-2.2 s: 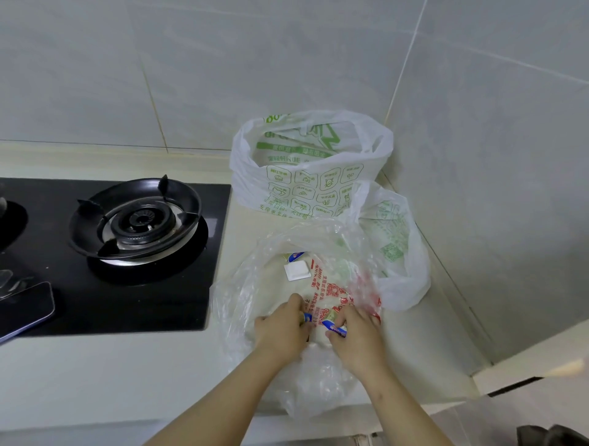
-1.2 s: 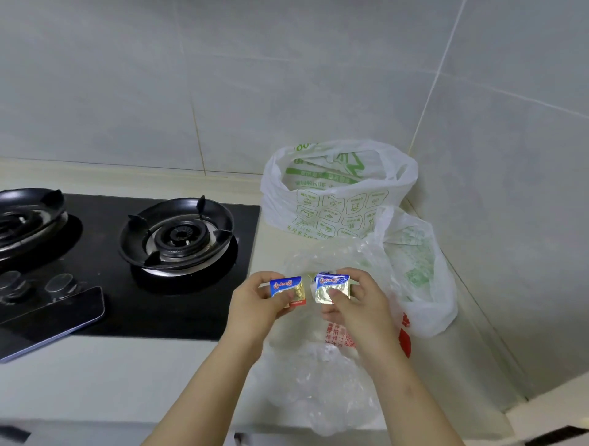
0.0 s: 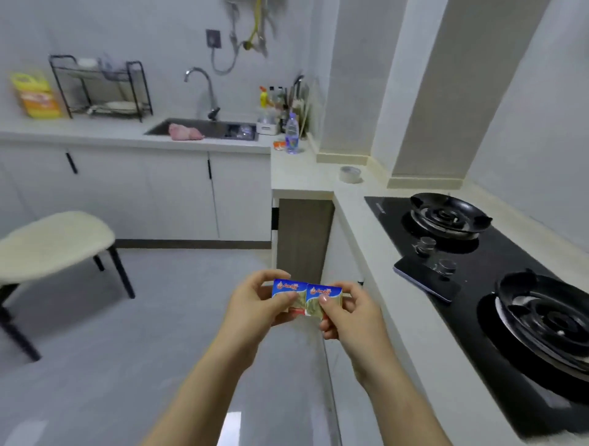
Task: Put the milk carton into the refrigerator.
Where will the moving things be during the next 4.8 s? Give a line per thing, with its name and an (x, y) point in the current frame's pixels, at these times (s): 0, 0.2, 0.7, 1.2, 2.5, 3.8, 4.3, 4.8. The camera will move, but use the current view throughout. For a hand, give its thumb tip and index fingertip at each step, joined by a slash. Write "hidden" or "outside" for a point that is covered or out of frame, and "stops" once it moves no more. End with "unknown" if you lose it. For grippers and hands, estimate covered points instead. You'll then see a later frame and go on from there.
small blue and gold butter pack: (290, 296) (177, 277) outside hidden outside outside outside outside
small blue and gold butter pack: (324, 300) (227, 274) outside hidden outside outside outside outside
left hand: (298, 288)/(290, 276) (195, 265)/(180, 254) outside unknown
right hand: (322, 294)/(323, 287) (227, 267)/(228, 257) outside outside outside outside outside outside

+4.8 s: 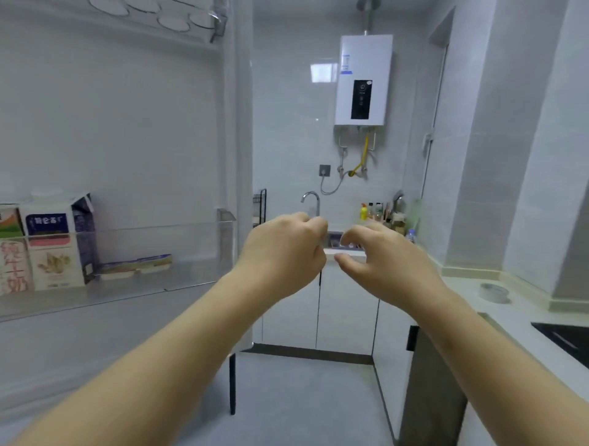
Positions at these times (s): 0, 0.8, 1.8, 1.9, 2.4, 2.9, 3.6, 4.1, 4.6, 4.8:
left hand: (321, 232)/(323, 223) outside unknown
right hand: (335, 245)/(336, 235) outside unknown

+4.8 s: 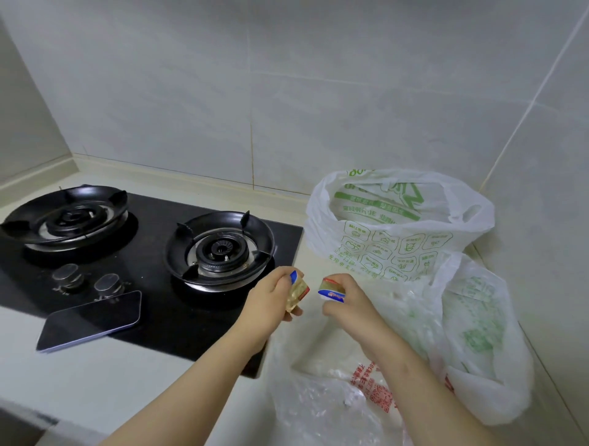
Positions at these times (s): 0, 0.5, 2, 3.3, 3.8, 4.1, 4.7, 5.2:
small blue and gold butter pack: (296, 289) (196, 287) hidden hidden hidden hidden hidden hidden
small blue and gold butter pack: (332, 290) (245, 281) hidden hidden hidden hidden hidden hidden
left hand: (287, 277)/(305, 275) (193, 280)/(202, 265) unknown
right hand: (322, 304)/(318, 280) (238, 272)/(229, 270) unknown

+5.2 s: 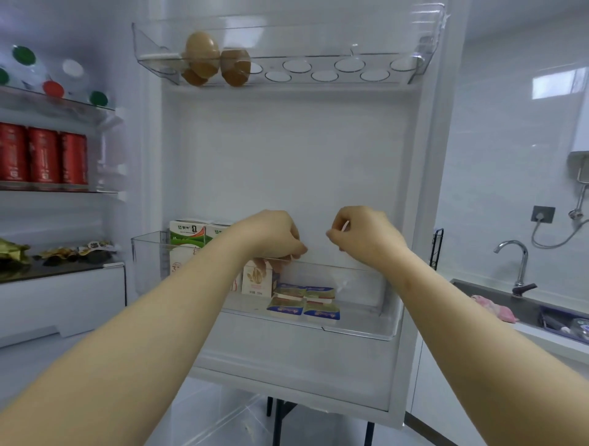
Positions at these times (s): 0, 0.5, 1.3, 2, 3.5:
white refrigerator door: (290, 184) (290, 184) (320, 196) (331, 236) outside
left hand: (304, 244)/(298, 254) (340, 255)/(341, 256) (396, 301)/(388, 286) (306, 393)/(295, 345) unknown
right hand: (330, 229)/(332, 233) (385, 259)/(382, 265) (434, 288)/(431, 284) (462, 351)/(443, 315) outside

